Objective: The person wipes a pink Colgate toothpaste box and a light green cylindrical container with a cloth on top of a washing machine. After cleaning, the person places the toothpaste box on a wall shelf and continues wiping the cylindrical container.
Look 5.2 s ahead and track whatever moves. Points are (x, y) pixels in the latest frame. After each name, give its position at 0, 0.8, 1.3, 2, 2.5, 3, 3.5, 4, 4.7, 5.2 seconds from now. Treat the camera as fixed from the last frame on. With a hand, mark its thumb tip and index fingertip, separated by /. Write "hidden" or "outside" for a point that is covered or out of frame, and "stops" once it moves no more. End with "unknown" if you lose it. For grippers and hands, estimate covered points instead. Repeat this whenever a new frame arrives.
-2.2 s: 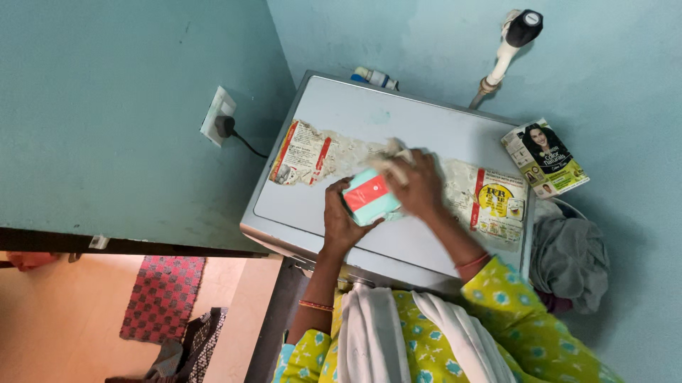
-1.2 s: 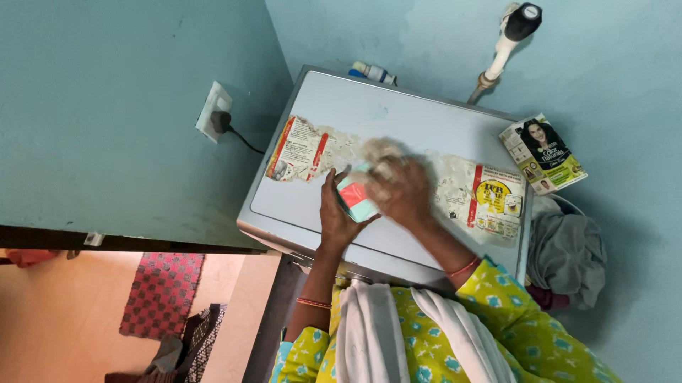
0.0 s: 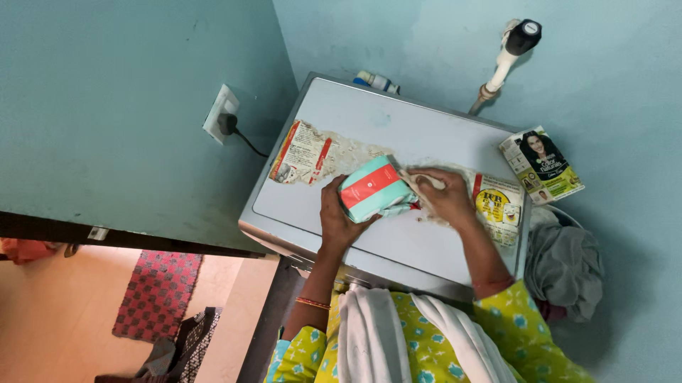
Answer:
mint green packet with red stripe: (375, 190) (372, 194) (375, 200) (410, 195) (377, 210) (389, 208) (374, 215) (392, 200) (384, 197) (382, 202)
beige wiping cloth: (422, 185) (404, 174) (412, 201) (369, 188) (400, 168) (414, 169) (393, 177) (426, 172) (418, 170) (407, 169)
left hand: (379, 215)/(342, 175) (370, 229)/(343, 170) (358, 235)/(352, 197) (393, 222)/(386, 199) (393, 230)/(367, 195) (400, 227)/(369, 197) (389, 229)/(364, 199) (403, 224)/(369, 191) (391, 234)/(359, 179) (403, 254)/(379, 198)
right hand: (418, 182)/(408, 170) (392, 175)/(395, 157) (402, 212)/(392, 182) (357, 221)/(357, 195) (380, 196)/(388, 172) (403, 179)/(408, 162) (377, 199)/(383, 180) (431, 178)/(425, 172) (417, 168)/(412, 167) (401, 166)/(404, 168)

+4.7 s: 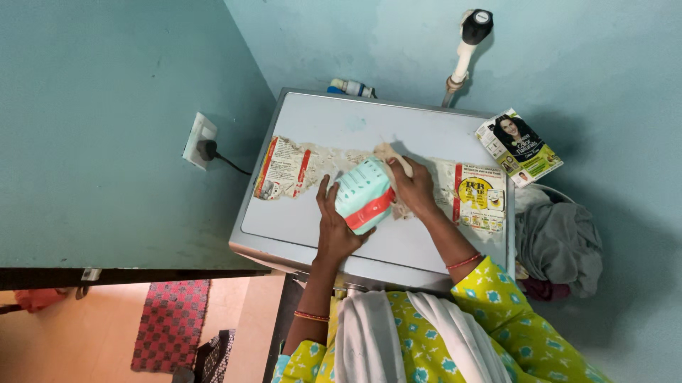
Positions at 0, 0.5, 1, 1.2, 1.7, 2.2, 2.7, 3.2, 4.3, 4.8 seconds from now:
mint green packet with red stripe: (364, 196) (362, 201) (358, 195) (359, 197) (362, 204) (358, 209) (394, 195) (382, 211) (366, 189) (351, 187)
beige wiping cloth: (394, 164) (384, 164) (396, 166) (394, 170) (375, 165) (358, 174) (348, 202) (394, 172) (400, 174) (361, 158)
left hand: (376, 231)/(336, 182) (388, 249)/(355, 198) (357, 218)/(345, 194) (348, 207)/(337, 193) (349, 203)/(343, 194) (352, 208)/(343, 195) (374, 226)/(359, 202) (387, 234)/(341, 195) (336, 203)/(343, 194) (325, 200)/(348, 196)
right hand: (393, 162)/(389, 162) (377, 163)/(382, 164) (392, 160)/(395, 154) (387, 174)/(391, 152) (369, 169)/(371, 160) (352, 186)/(353, 175) (329, 226)/(325, 208) (386, 171)/(387, 157) (402, 164)/(396, 158) (358, 170)/(361, 148)

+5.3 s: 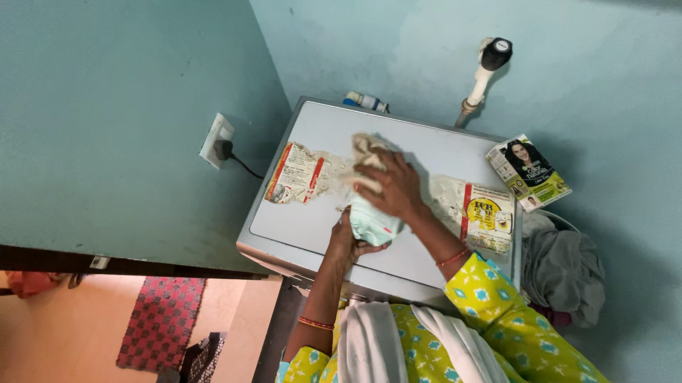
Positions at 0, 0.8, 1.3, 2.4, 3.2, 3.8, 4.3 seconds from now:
mint green packet with red stripe: (373, 214) (378, 211) (381, 212) (392, 196) (370, 219) (392, 196) (380, 202)
beige wiping cloth: (368, 163) (384, 172) (375, 171) (355, 206) (377, 178) (360, 203) (406, 172)
left hand: (347, 208)/(369, 214) (398, 242)/(358, 202) (385, 241)/(363, 200) (383, 240)/(371, 213) (382, 242)/(355, 203) (380, 237)/(370, 211) (382, 229)/(353, 197)
right hand: (357, 187)/(359, 170) (375, 185)/(376, 168) (372, 187)/(367, 173) (353, 237)/(346, 216) (368, 211)/(365, 190) (357, 235)/(351, 212) (403, 173)/(403, 169)

